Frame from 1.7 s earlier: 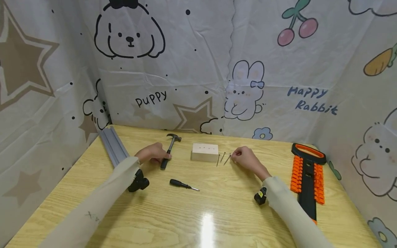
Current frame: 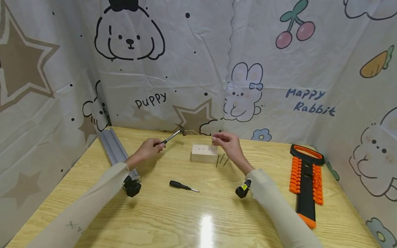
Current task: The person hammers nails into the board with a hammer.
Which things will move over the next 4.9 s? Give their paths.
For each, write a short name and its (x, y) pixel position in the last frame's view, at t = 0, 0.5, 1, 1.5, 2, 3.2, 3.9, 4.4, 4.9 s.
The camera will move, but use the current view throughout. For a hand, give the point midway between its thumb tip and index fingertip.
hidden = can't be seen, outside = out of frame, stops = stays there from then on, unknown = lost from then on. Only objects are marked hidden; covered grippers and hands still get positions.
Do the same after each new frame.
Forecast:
claw hammer with black grip: (169, 139) (177, 138) (182, 137) (183, 137) (183, 137) (183, 138) (183, 137) (183, 129) (184, 138)
steel nail: (212, 144) (210, 146) (214, 146) (207, 146) (200, 146) stops
left hand: (166, 146) (173, 144) (177, 144) (178, 144) (178, 144) (176, 143) (176, 142) (176, 138) (176, 144)
right hand: (212, 137) (209, 138) (215, 139) (208, 138) (201, 139) (198, 142) stops

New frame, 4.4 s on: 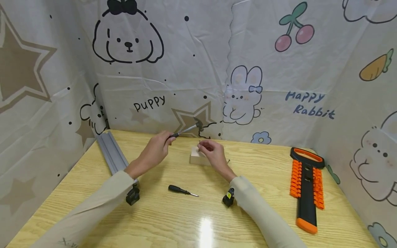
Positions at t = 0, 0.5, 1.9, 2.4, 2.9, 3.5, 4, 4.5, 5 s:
claw hammer with black grip: (182, 132) (183, 142) (185, 142) (183, 142) (179, 132) (184, 142) stops

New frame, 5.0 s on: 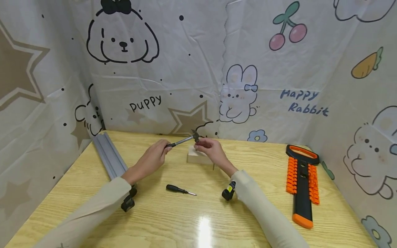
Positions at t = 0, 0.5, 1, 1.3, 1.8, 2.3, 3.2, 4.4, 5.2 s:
claw hammer with black grip: (180, 142) (179, 142) (177, 142) (176, 143) (179, 142) (169, 136) (178, 140) (180, 140) (184, 142)
steel nail: hidden (223, 164) (223, 164) (223, 164) hidden hidden (206, 147) (201, 146) (200, 147)
right hand: (195, 145) (209, 147) (225, 155) (225, 162) (228, 164) (229, 157) (207, 141) (200, 141) (199, 143)

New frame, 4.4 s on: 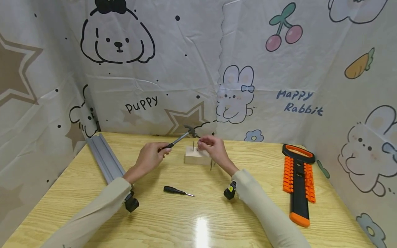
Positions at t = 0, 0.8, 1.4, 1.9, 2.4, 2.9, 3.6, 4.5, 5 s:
claw hammer with black grip: (177, 141) (181, 143) (181, 141) (181, 142) (181, 142) (179, 128) (181, 143) (178, 142) (183, 140)
left hand: (171, 147) (175, 147) (175, 145) (175, 148) (175, 149) (174, 137) (174, 148) (171, 146) (175, 142)

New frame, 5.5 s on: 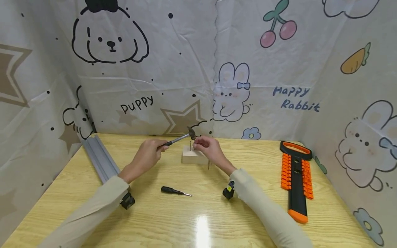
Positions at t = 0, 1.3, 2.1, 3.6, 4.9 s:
claw hammer with black grip: (176, 141) (176, 141) (177, 141) (182, 141) (184, 142)
steel nail: hidden (215, 161) (211, 147) (200, 146) (200, 146)
left hand: (169, 145) (170, 147) (171, 148) (176, 146) (176, 147)
right hand: (193, 144) (217, 161) (208, 140) (199, 145) (198, 144)

